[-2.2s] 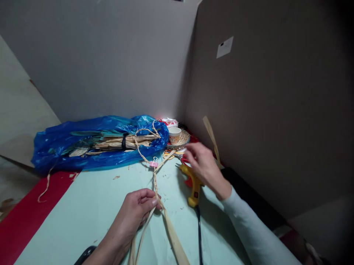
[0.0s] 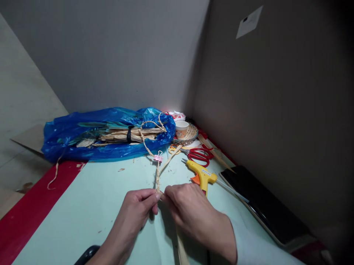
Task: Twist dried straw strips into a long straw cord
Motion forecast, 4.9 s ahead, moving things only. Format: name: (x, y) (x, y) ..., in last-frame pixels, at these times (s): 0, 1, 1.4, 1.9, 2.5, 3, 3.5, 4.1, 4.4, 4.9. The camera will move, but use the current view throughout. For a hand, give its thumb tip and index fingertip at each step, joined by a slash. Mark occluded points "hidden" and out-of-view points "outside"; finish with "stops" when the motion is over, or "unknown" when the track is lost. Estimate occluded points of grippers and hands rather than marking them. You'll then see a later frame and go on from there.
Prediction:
right hand: (184, 201)/(188, 209) (175, 211)/(176, 204) (174, 195)/(178, 202) (180, 194)/(188, 208) (177, 197)/(185, 212) (179, 202)/(176, 217) (184, 203)/(187, 216) (182, 204)/(189, 219) (186, 202)/(195, 216) (178, 209)/(184, 215)

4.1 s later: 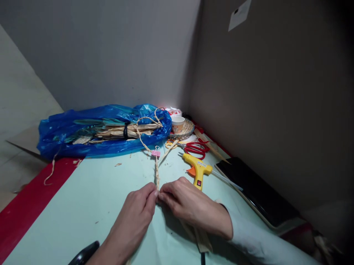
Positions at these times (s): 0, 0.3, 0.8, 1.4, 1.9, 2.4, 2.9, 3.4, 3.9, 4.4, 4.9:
left hand: (174, 188)/(172, 204) (173, 190)/(170, 207) (177, 185)/(170, 201) (169, 193)/(168, 215) (175, 207)/(180, 214) (178, 188)/(177, 190) (175, 193)/(172, 189) (175, 193)/(171, 199) (174, 192)/(172, 201) (175, 191)/(171, 193) (172, 197)/(168, 193)
right hand: (177, 193)/(185, 208) (181, 191)/(190, 204) (172, 197)/(179, 204) (173, 189)/(184, 203) (173, 191)/(176, 207) (171, 185)/(178, 201) (171, 189)/(170, 182) (179, 194)/(178, 197) (182, 221)/(171, 215) (170, 191)/(172, 200) (175, 195)/(178, 202)

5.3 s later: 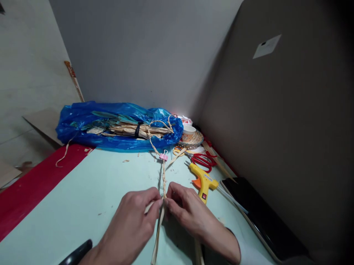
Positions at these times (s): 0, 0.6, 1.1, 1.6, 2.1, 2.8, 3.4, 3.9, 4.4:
left hand: (176, 199)/(176, 216) (179, 211)/(181, 226) (185, 200)/(178, 210) (182, 198)/(184, 208) (185, 203)/(183, 204) (179, 216)/(179, 236) (187, 197)/(184, 204) (185, 205)/(179, 221) (182, 199)/(185, 207)
right hand: (182, 199)/(186, 206) (177, 198)/(181, 204) (180, 202)/(180, 208) (175, 232)/(171, 231) (178, 200)/(177, 209) (180, 199)/(182, 215) (179, 200)/(177, 216) (183, 221)/(178, 225) (184, 195)/(182, 195)

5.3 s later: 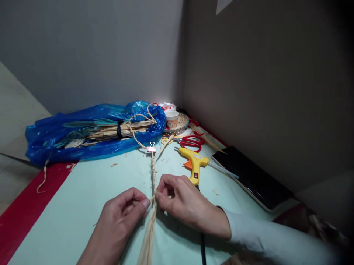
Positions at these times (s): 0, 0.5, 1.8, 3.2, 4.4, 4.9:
braided straw cord: (154, 169) (151, 169) (148, 172) (134, 170) (104, 144) (138, 133)
pink binder clip: (151, 149) (151, 149) (151, 149) hidden (144, 153) (147, 151)
right hand: (175, 194)/(176, 199) (171, 199)/(173, 199) (178, 185)/(179, 196) unknown

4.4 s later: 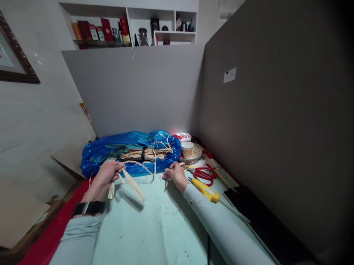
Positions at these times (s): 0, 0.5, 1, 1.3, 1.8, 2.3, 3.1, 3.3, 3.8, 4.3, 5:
braided straw cord: (141, 166) (168, 164) (181, 167) (183, 167) (183, 168) (170, 145) (170, 154) stops
left hand: (142, 160)/(142, 165) (176, 175)/(178, 182) (186, 189)/(183, 197) (190, 187)/(187, 197) (186, 192)/(184, 202) (179, 173)/(178, 179) (181, 171)/(182, 173) (182, 172)/(182, 172) (180, 173)/(180, 173) (179, 173)/(180, 177) (179, 171)/(179, 177)
right hand: (181, 164)/(183, 162) (185, 173)/(180, 172) (185, 179)/(186, 187) (188, 179)/(191, 187) (191, 170)/(189, 173) (180, 135)/(178, 132) (185, 174)/(182, 175) (183, 173)/(181, 171) (185, 174)/(183, 173) (184, 174)/(183, 174) (182, 171)/(184, 170)

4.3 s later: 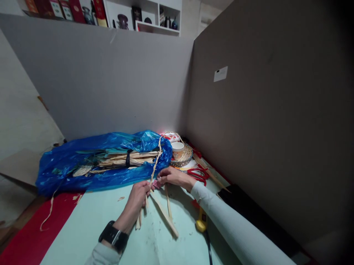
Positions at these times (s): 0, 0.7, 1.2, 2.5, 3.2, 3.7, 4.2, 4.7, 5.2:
right hand: (175, 181)/(174, 181) (173, 178)/(175, 176) (174, 178)/(176, 175) (176, 192)/(177, 200) (181, 194)/(182, 201) (180, 193)/(175, 200) (182, 193)/(181, 203) (184, 195)/(183, 202) (180, 214)/(176, 216)

